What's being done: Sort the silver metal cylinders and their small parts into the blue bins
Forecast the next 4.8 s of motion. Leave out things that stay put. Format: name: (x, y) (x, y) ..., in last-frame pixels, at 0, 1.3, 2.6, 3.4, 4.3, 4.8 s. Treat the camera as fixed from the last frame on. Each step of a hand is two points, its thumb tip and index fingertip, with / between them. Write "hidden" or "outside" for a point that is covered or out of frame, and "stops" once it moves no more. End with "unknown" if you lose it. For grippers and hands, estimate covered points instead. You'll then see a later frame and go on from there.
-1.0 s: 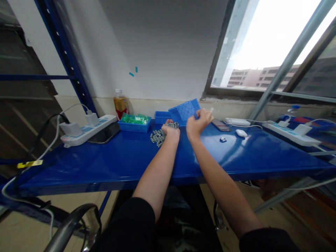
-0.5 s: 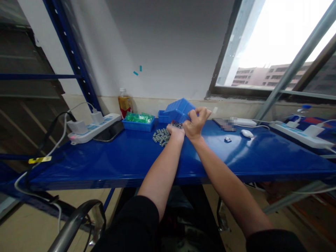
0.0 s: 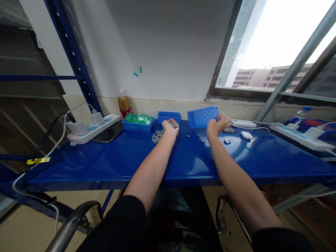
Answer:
blue plastic bin: (203, 117) (201, 124) stops
pile of silver metal cylinders: (164, 132) (167, 141) (169, 140) (168, 141) (170, 145) (169, 145)
left hand: (167, 120)/(170, 119) (168, 121)/(170, 123) (171, 131)/(169, 130) (172, 122)/(171, 126) (175, 129)/(173, 131) (170, 142)/(169, 133)
right hand: (215, 122)/(215, 119) (172, 118)/(165, 122) (180, 122)/(178, 126) (174, 127)/(175, 131) (172, 124)/(169, 131) (170, 123)/(167, 132)

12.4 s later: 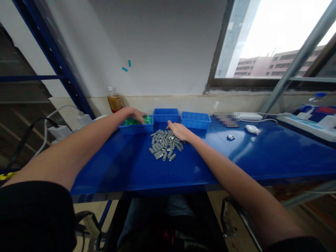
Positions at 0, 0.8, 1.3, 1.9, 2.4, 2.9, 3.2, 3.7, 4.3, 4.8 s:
blue plastic bin: (136, 127) (136, 127) (136, 127) (135, 124) (135, 124) (136, 118) (138, 117) (133, 121) stops
bunch of green plastic bags: (136, 120) (130, 105) (121, 140) (123, 155) stops
left hand: (146, 126)/(148, 119) (137, 107)/(135, 100) (128, 137)/(133, 127) (145, 122)/(142, 121) (147, 128)/(144, 126) (151, 122)/(151, 113) (155, 119)/(157, 114) (154, 125)/(157, 119) (168, 133)/(169, 133) (161, 132)/(164, 132)
right hand: (167, 122)/(166, 131) (167, 122)/(166, 131) (168, 122)/(166, 131) (168, 122)/(166, 131) (167, 123)/(166, 133) (176, 118)/(180, 111) (174, 119)/(177, 115) (176, 123)/(178, 121) (177, 119)/(178, 116) (172, 134)/(172, 133)

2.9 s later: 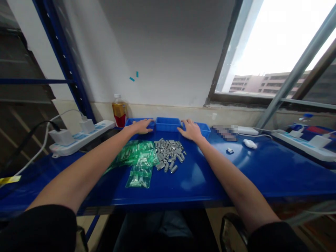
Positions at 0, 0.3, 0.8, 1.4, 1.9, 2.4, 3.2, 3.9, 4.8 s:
small silver metal cylinder: hidden hidden hidden hidden hidden hidden (169, 140) (170, 132) (171, 130)
left hand: (153, 129)/(154, 121) (157, 127)/(159, 122) (157, 133)/(160, 128) (170, 142)/(171, 143) (164, 141)/(166, 141) (164, 142)/(166, 142) (166, 142)/(167, 139) (166, 137)/(166, 134) (166, 137)/(168, 132)
right hand: (178, 128)/(182, 121) (176, 129)/(179, 125) (179, 133)/(180, 131) (180, 129)/(181, 126) (174, 144)/(174, 143) (169, 144)/(171, 143) (172, 139)/(171, 141) (175, 134)/(173, 133) (174, 131)/(173, 132)

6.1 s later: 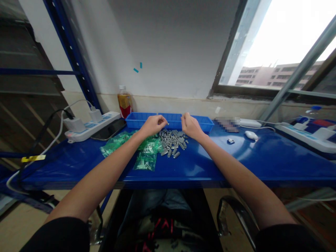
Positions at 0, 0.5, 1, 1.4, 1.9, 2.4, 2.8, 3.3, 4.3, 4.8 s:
small silver metal cylinder: hidden hidden hidden hidden hidden hidden (168, 132) (169, 121) (173, 120) (172, 119)
left hand: (166, 123)/(166, 125) (171, 120)/(169, 124) (171, 126)/(172, 121) (171, 122)/(171, 123) (170, 122)/(170, 128) (168, 131)/(165, 131) (169, 133)/(166, 133) (168, 121)/(167, 125) (172, 124)/(172, 120) (171, 119)/(170, 126)
right hand: (182, 118)/(181, 120) (172, 124)/(172, 121) (174, 121)/(175, 123) (173, 124)/(172, 119) (173, 124)/(173, 122) (196, 118)/(198, 117) (183, 120)/(184, 120) (170, 128)/(172, 124) (174, 119)/(174, 128) (173, 124)/(172, 122)

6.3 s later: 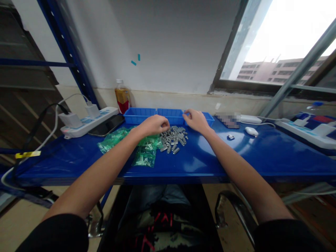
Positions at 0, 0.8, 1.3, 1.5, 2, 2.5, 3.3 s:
small silver metal cylinder: (169, 127) (171, 115) (170, 116) stops
left hand: (167, 128)/(168, 130) (169, 113)/(169, 117) (169, 116)/(166, 124) (169, 116)/(167, 123) (169, 117)/(168, 123) (170, 116)/(169, 122) (169, 120)/(166, 125)
right hand: (184, 116)/(184, 115) (172, 119)/(172, 118) (172, 121)/(172, 121) (172, 122)/(171, 120) (172, 121)/(170, 120) (172, 119)/(171, 122) (172, 121)/(173, 126)

